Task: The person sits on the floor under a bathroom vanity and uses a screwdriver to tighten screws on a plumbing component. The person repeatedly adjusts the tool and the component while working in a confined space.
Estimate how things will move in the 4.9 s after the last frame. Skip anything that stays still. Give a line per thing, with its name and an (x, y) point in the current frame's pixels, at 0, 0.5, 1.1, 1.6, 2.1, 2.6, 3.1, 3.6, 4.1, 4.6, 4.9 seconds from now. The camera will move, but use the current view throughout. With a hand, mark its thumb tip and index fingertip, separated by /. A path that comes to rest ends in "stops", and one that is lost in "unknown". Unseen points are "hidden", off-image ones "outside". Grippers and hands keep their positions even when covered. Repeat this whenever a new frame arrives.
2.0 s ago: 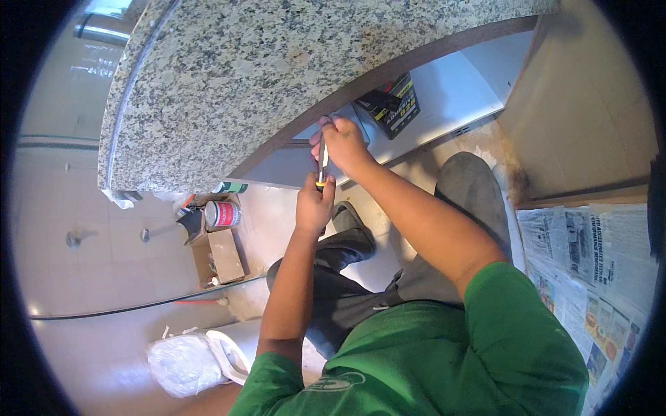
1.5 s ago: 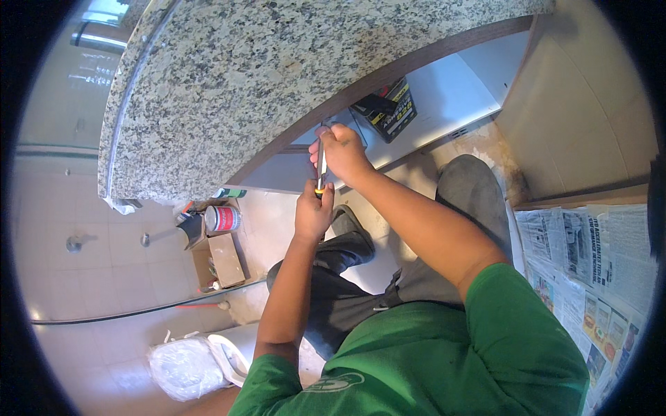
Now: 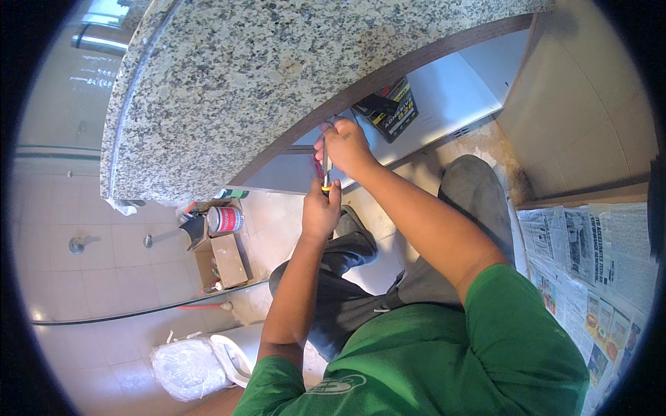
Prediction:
flat metal file with black and orange handle: (326, 176) (327, 172) (329, 173) (328, 173) (332, 172) (331, 173) (330, 171) (338, 178) (424, 154) (410, 166) (413, 165)
left hand: (336, 183)/(329, 189) (338, 183)/(329, 190) (339, 180)/(330, 188) (338, 180)/(329, 190) (342, 181)/(331, 188) (342, 180)/(331, 186) (339, 179)/(329, 188) (350, 188)/(339, 196) (353, 160)/(360, 159) (328, 129)/(332, 120) (322, 128)/(327, 121)
right hand: (324, 128)/(320, 136) (330, 130)/(324, 136) (327, 125)/(324, 136) (327, 123)/(324, 136) (332, 123)/(327, 133) (330, 122)/(327, 135) (329, 120)/(324, 131) (333, 130)/(331, 138) (415, 125)/(411, 129) (395, 135)/(396, 144) (396, 133)/(398, 144)

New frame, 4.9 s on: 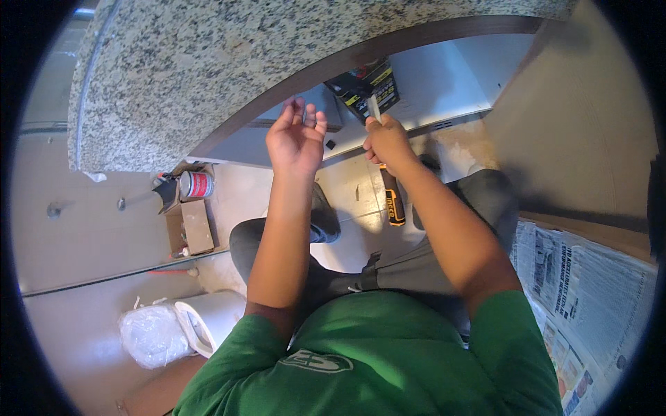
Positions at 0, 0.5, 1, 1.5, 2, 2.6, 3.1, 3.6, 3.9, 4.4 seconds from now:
flat metal file with black and orange handle: (381, 154) (379, 155) (380, 155) (383, 155) (382, 155) (382, 158) (363, 133) (347, 133) (343, 140) (371, 117)
left hand: (287, 106)/(293, 99) (288, 105)/(295, 98) (287, 103)/(300, 95) (280, 108)/(290, 102) (274, 110)/(280, 105) (244, 131)/(250, 124) (321, 132)/(328, 131) (320, 118)/(335, 125) (300, 113)/(322, 112) (318, 97)/(339, 95)
right hand: (367, 119)/(369, 130) (364, 120)/(367, 131) (365, 120)/(368, 132) (367, 121)/(370, 132) (366, 122)/(370, 132) (364, 126)/(367, 135) (353, 132)/(357, 118) (344, 144)/(332, 109) (366, 163)/(366, 126) (404, 143)/(410, 135)

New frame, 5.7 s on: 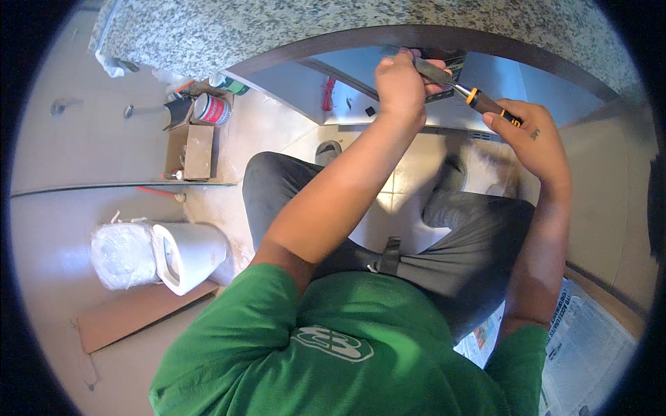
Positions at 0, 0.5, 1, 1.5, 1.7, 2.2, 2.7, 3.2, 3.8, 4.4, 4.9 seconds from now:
flat metal file with black and orange handle: (458, 87) (464, 79) (455, 71) (460, 80) (452, 76) (452, 78) (449, 73) (445, 74) (439, 79) (440, 75) (436, 72)
left hand: (405, 50)/(416, 51) (406, 47)/(416, 49) (401, 45)/(412, 46) (419, 52)/(437, 68) (415, 49)/(436, 64) (414, 50)/(435, 61) (411, 49)/(429, 58) (407, 48)/(425, 60) (406, 51)/(423, 63) (405, 49)/(424, 62) (402, 46)/(421, 61)
right hand: (487, 118)/(495, 116) (495, 105)/(505, 108) (487, 99)/(500, 100) (490, 107)/(500, 107) (482, 105)/(497, 108) (483, 105)/(501, 115) (481, 101)/(498, 108) (478, 103)/(493, 106) (470, 109)/(487, 114) (471, 105)/(489, 113) (466, 104)/(486, 106)

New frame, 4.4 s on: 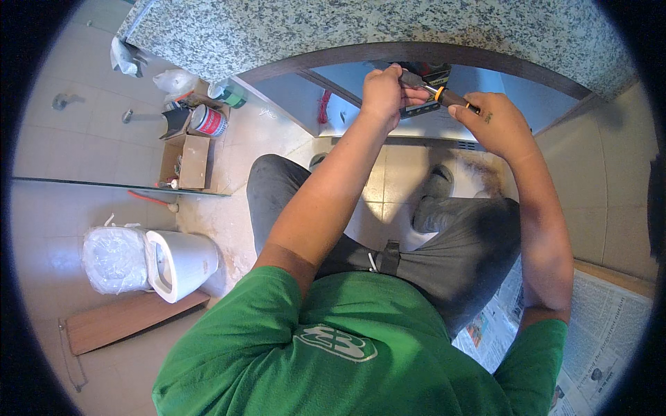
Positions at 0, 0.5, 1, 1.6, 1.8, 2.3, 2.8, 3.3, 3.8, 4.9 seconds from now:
flat metal file with black and orange handle: (427, 86) (423, 84) (421, 86) (419, 84) (420, 85) (407, 77) (432, 92) (436, 92) (436, 92) (432, 87)
left hand: (396, 65)/(412, 76) (394, 62)/(410, 75) (391, 64)/(408, 77) (391, 62)/(406, 74) (390, 63)/(406, 76) (385, 61)/(397, 73) (406, 70)/(416, 81) (408, 71)/(416, 82) (408, 71)/(420, 81) (403, 68)/(415, 74)
right hand: (453, 110)/(470, 117) (449, 109)/(467, 112) (447, 111)/(463, 114) (444, 109)/(461, 111) (444, 110)/(460, 114) (433, 101)/(455, 109) (457, 115)/(473, 122) (453, 108)/(477, 120) (451, 107)/(479, 122) (446, 103)/(477, 117)

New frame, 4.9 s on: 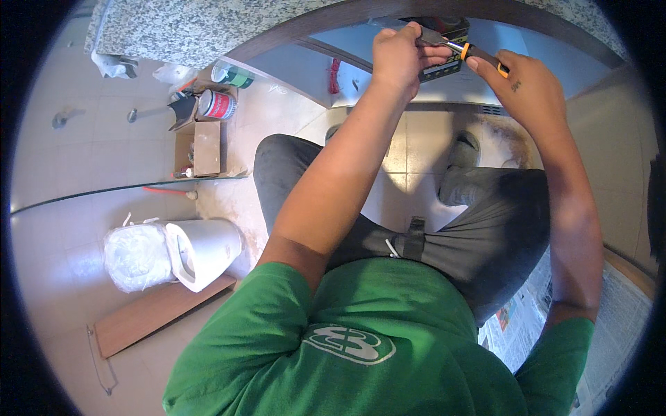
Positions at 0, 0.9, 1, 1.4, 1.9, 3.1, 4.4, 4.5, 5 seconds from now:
flat metal file with black and orange handle: (451, 45) (450, 49) (450, 48) (439, 43) (441, 44) (401, 51) (507, 138) stops
left hand: (414, 24)/(429, 31) (409, 28)/(426, 36) (408, 28)/(426, 36) (402, 24)/(420, 33) (400, 25)/(417, 34) (371, 35)/(385, 46) (358, 26)/(376, 24) (356, 27)/(374, 24) (374, 28)/(384, 24)
right hand: (471, 62)/(505, 79) (468, 64)/(504, 82) (469, 64)/(505, 84) (460, 59)/(499, 77) (462, 61)/(499, 75) (421, 63)/(459, 73) (520, 173)/(508, 187) stops

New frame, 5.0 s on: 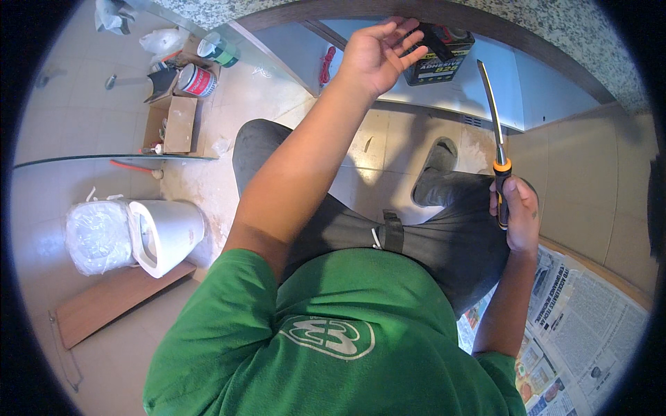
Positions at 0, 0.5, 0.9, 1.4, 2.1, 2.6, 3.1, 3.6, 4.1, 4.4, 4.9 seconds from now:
flat metal file with black and orange handle: (499, 146) (499, 146) (492, 148) (484, 148) (490, 150) (442, 89) (454, 73) (460, 69) stops
left hand: (392, 21)/(401, 21) (370, 23)/(380, 19) (357, 43)/(363, 51) outside outside (410, 56)/(419, 68) (428, 38)/(438, 53) (433, 36)/(445, 48) (428, 32)/(444, 44) (434, 36)/(445, 48) (431, 33)/(445, 61)
right hand: (508, 178)/(494, 190) (507, 178)/(493, 190) (500, 180)/(492, 191) (485, 186)/(487, 193) (487, 196)/(492, 190) (470, 128)/(471, 107) (470, 105)/(477, 101) (477, 91)/(485, 101) (468, 78)/(485, 97) stops

